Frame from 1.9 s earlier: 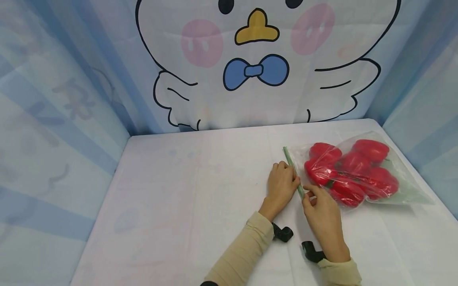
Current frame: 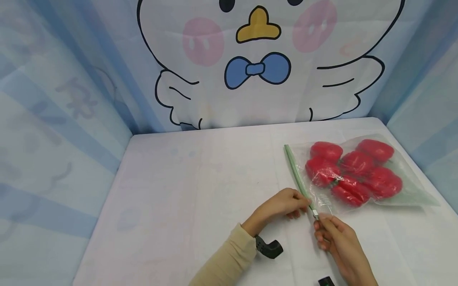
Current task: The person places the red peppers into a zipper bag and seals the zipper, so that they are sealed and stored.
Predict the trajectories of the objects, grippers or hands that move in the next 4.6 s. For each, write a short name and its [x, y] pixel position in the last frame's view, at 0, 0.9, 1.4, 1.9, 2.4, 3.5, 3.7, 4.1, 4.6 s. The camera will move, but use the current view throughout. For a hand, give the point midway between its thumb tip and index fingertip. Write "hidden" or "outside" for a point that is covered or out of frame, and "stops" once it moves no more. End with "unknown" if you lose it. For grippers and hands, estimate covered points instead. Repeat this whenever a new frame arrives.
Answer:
left hand: [308, 205] [313, 214] [313, 210] [311, 203] [308, 194] [306, 181] [306, 178] [303, 174] [300, 167]

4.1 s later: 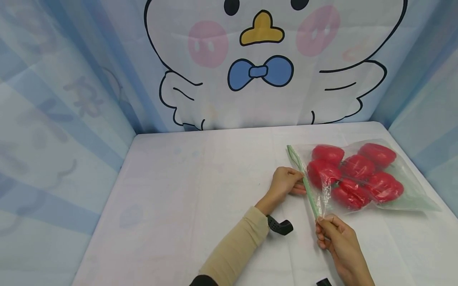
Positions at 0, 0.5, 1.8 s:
left hand: [304, 175] [301, 168] [292, 149]

